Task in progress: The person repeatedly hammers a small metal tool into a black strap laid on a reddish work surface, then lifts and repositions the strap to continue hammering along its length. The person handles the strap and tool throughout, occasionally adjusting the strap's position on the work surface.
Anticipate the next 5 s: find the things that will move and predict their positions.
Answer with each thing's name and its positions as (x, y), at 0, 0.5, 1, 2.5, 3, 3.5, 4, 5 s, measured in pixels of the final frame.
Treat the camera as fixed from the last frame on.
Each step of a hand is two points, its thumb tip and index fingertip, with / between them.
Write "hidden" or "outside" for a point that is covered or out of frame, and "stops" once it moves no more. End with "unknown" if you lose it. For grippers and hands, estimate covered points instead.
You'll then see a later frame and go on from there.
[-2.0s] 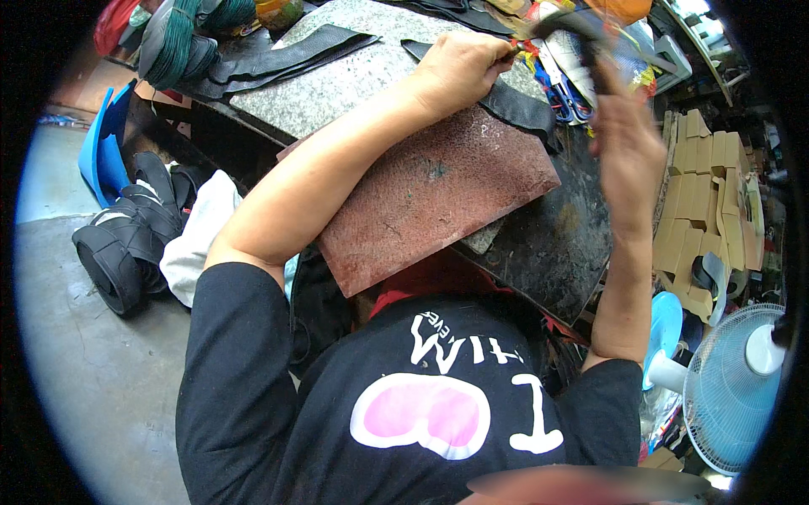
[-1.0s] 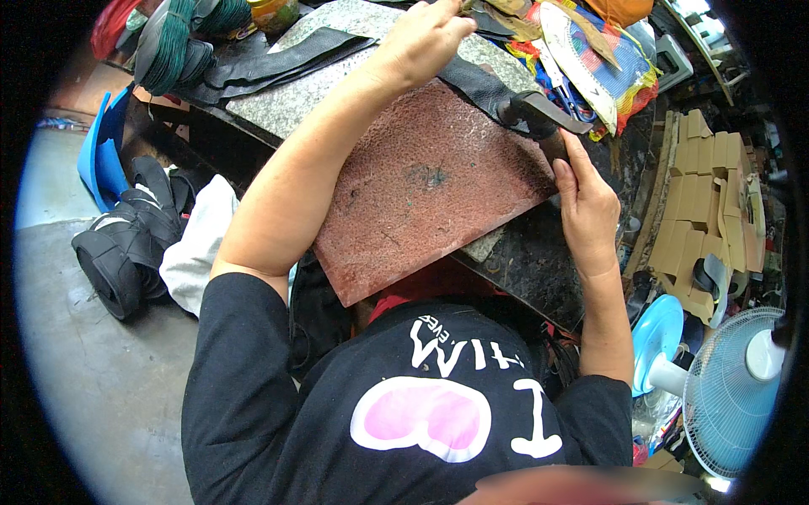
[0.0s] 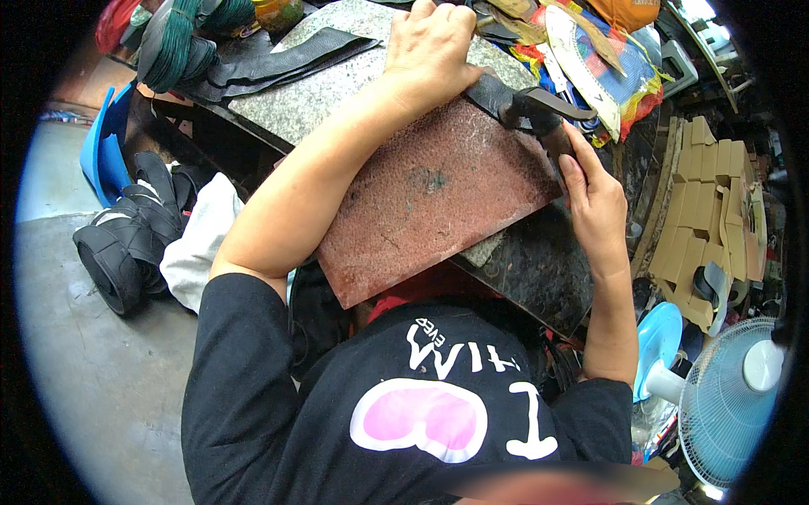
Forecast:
wooden-handled hammer with black-wrapped head: (554, 135) (515, 167) (513, 177) (513, 177) (513, 177) (513, 177) (511, 173) (553, 131)
small metal punch tool: (491, 41) (493, 42) (486, 35) (495, 46) (453, 7) (470, 38) (474, 42) (468, 35)
left hand: (464, 57)/(463, 32) (473, 74)/(482, 50) (466, 63)/(469, 41) (474, 72)/(478, 49) (466, 26)/(455, 30) (483, 46)/(482, 44) (487, 54)/(484, 50) (483, 41)/(480, 39)
right hand: (562, 156)/(565, 125) (534, 144)/(531, 116) (511, 98)/(509, 83) (520, 96)/(530, 87) (519, 96)/(526, 84) (519, 113)/(497, 92) (525, 188)/(527, 154) (559, 144)/(563, 115)

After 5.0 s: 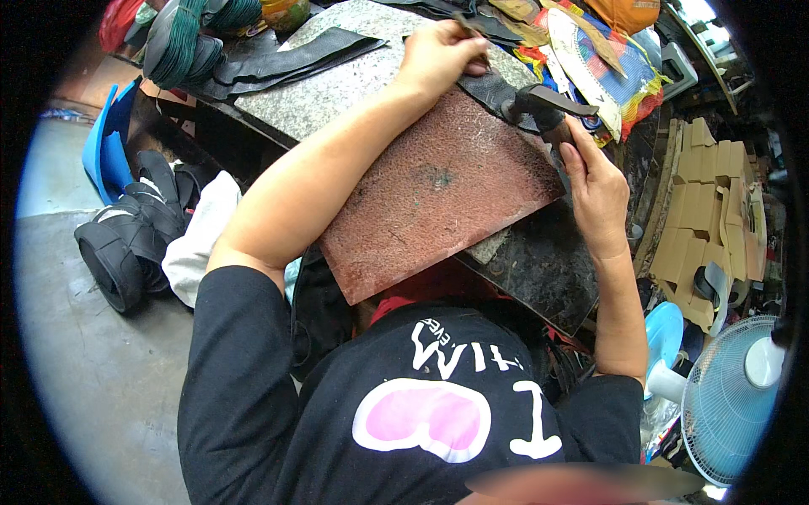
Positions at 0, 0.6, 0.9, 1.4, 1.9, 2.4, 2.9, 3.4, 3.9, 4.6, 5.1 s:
wooden-handled hammer with black-wrapped head: (556, 131) (520, 167) (520, 167) (520, 167) (520, 167) (520, 167) (520, 167) (520, 167) (565, 140) (562, 133) (563, 128)
small metal punch tool: (473, 37) (487, 33) (477, 25) (476, 29) (480, 29) (478, 27) (479, 24) (473, 23) (460, 15) (464, 28) (472, 39)
left hand: (487, 43)/(485, 40) (475, 69)/(475, 46) (481, 63)/(470, 47) (475, 61)/(466, 46) (473, 64)/(468, 41) (469, 64)/(466, 37) (473, 65)/(469, 39) (472, 55)/(462, 31) (471, 31)/(468, 29) (480, 46)/(479, 40) (484, 53)/(481, 48)
right hand: (563, 143)/(566, 115) (532, 94)/(533, 78) (520, 82)/(518, 83) (514, 80)/(515, 86) (513, 83)/(520, 88) (513, 88)/(523, 79) (522, 102)/(507, 86) (523, 127)/(523, 103) (565, 158)/(569, 133) (562, 148)/(572, 124) unknown

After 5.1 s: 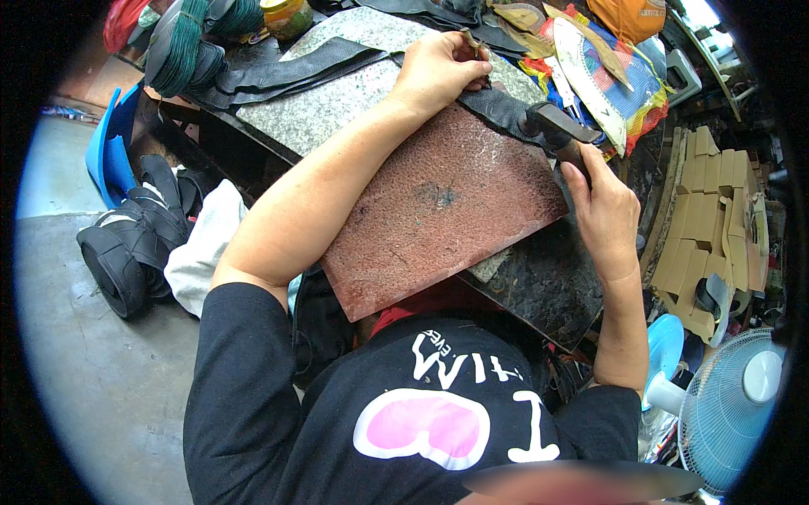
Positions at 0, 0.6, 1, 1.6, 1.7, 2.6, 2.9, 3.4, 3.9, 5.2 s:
wooden-handled hammer with black-wrapped head: (568, 144) (569, 138) (613, 86) (561, 144) (562, 144) (670, 106) (570, 137) (519, 183) (514, 190) (514, 190)
small metal punch tool: (477, 50) (483, 50) (516, 66) (480, 52) (480, 52) (516, 60) (504, 60) (489, 41) (486, 42) (493, 42)
left hand: (488, 65)/(486, 60) (493, 68)/(490, 59) (512, 79)/(510, 66) (492, 66)/(490, 62) (492, 66)/(490, 62) (509, 81)/(512, 66) (503, 75)/(501, 65) (481, 68)/(476, 45) (482, 79)/(481, 59) (478, 72)/(473, 50)

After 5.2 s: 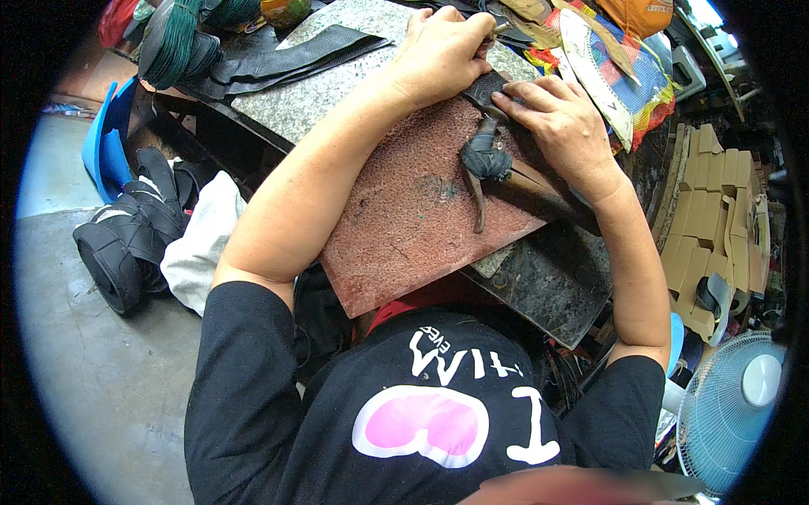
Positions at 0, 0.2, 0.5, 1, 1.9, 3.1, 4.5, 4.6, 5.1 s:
wooden-handled hammer with black-wrapped head: (517, 184) (517, 184) (517, 184) (517, 184) (517, 184) (523, 164) stops
small metal punch tool: (498, 30) (499, 32) (494, 31) (484, 36) (491, 41) (464, 34) (492, 26) stops
left hand: (482, 61)/(478, 39) (486, 58)/(481, 34) (486, 57)/(482, 31) (492, 47)/(486, 42) (499, 54)/(494, 45) (478, 30)/(481, 33) (480, 51)/(484, 35) stops
right hand: (527, 115)/(500, 97) (530, 119)/(502, 96) (526, 120)/(500, 95) (526, 122)/(501, 97) (534, 135)/(533, 104) (538, 190)/(529, 152) (531, 91)/(518, 76) (530, 90)/(517, 74) (526, 92)/(510, 77)

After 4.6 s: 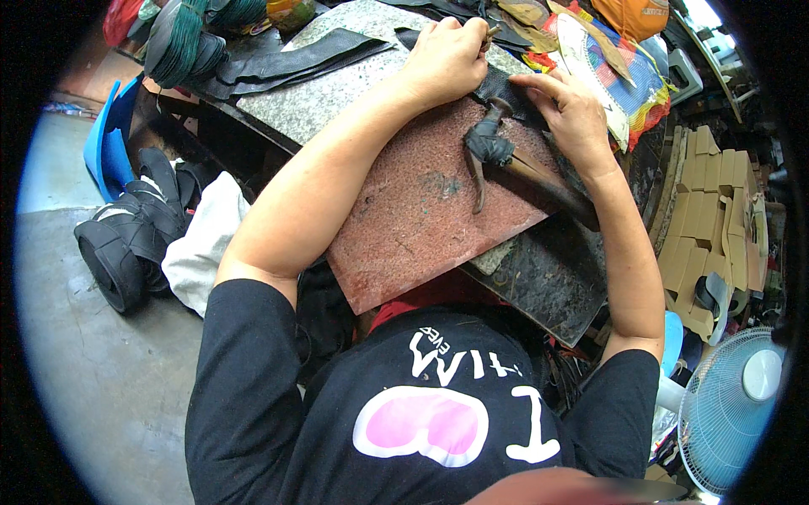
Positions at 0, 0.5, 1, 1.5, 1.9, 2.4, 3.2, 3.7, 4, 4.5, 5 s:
wooden-handled hammer with black-wrapped head: (522, 169) (522, 169) (522, 169) (522, 169) (522, 169) (522, 169) (560, 137) (592, 109) (566, 126) (581, 119) (580, 124)
small metal punch tool: (490, 32) (491, 35) (472, 23) (477, 39) (477, 40) (489, 43) (494, 45) (504, 45) (479, 38) (495, 45) (505, 45)
left hand: (478, 54)/(482, 40) (475, 57)/(479, 42) (483, 37)/(482, 40) (489, 43)/(485, 43) (488, 44)/(485, 46) (496, 46)/(489, 39) (501, 51)/(495, 40) (508, 55)/(501, 41) (487, 38)/(488, 41) (504, 53)/(498, 47) (510, 54)/(500, 47)
right hand: (529, 93)/(516, 77) (524, 95)/(509, 80) (526, 96)/(506, 83) (526, 97)/(507, 82) (526, 97)/(507, 83) (545, 153)/(553, 122) (574, 158)/(578, 130) (595, 128)/(596, 95) (574, 148)/(577, 113) (596, 134)/(598, 102) (591, 146)/(596, 111)

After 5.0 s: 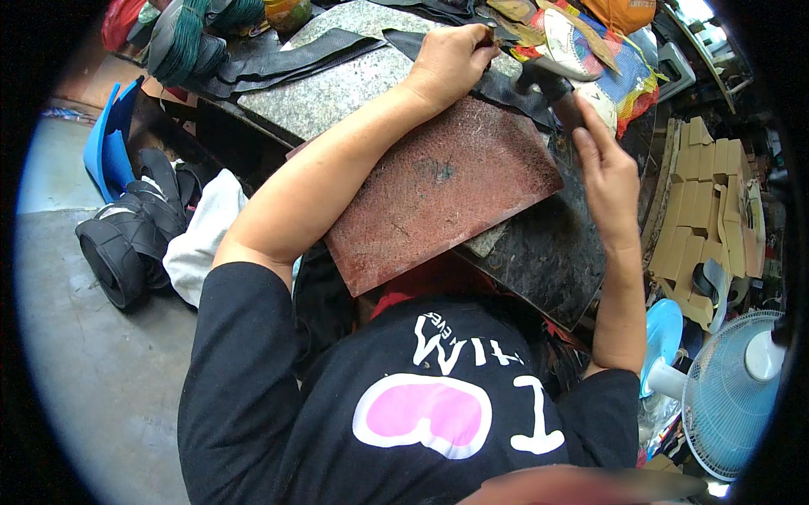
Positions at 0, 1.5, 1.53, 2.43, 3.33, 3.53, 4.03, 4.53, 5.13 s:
wooden-handled hammer with black-wrapped head: (566, 110) (558, 120) (558, 120) (591, 115) (555, 121) (572, 115) (573, 100) (551, 118) (647, 83)
small metal punch tool: (492, 39) (480, 38) (481, 38) (503, 37) (466, 40) (474, 42) (487, 45) (472, 40) (485, 44)
black leather strap: (489, 85) (489, 85) (489, 85) (489, 87) (474, 89) stops
left hand: (497, 48)/(487, 42) (490, 41)/(489, 42) (490, 43)/(488, 42) (504, 50)/(496, 40) (475, 44)/(474, 45) (483, 51)/(478, 47) (493, 55)/(486, 41) (481, 45)/(477, 45) (494, 56)/(488, 47)
right hand: (577, 130)/(581, 97) (566, 141)/(569, 110) (567, 141)/(570, 111) (598, 138)/(603, 107) (567, 146)/(569, 115) (589, 126)/(588, 98) (579, 120)/(581, 88) (563, 137)/(565, 105) (653, 118)/(654, 75)

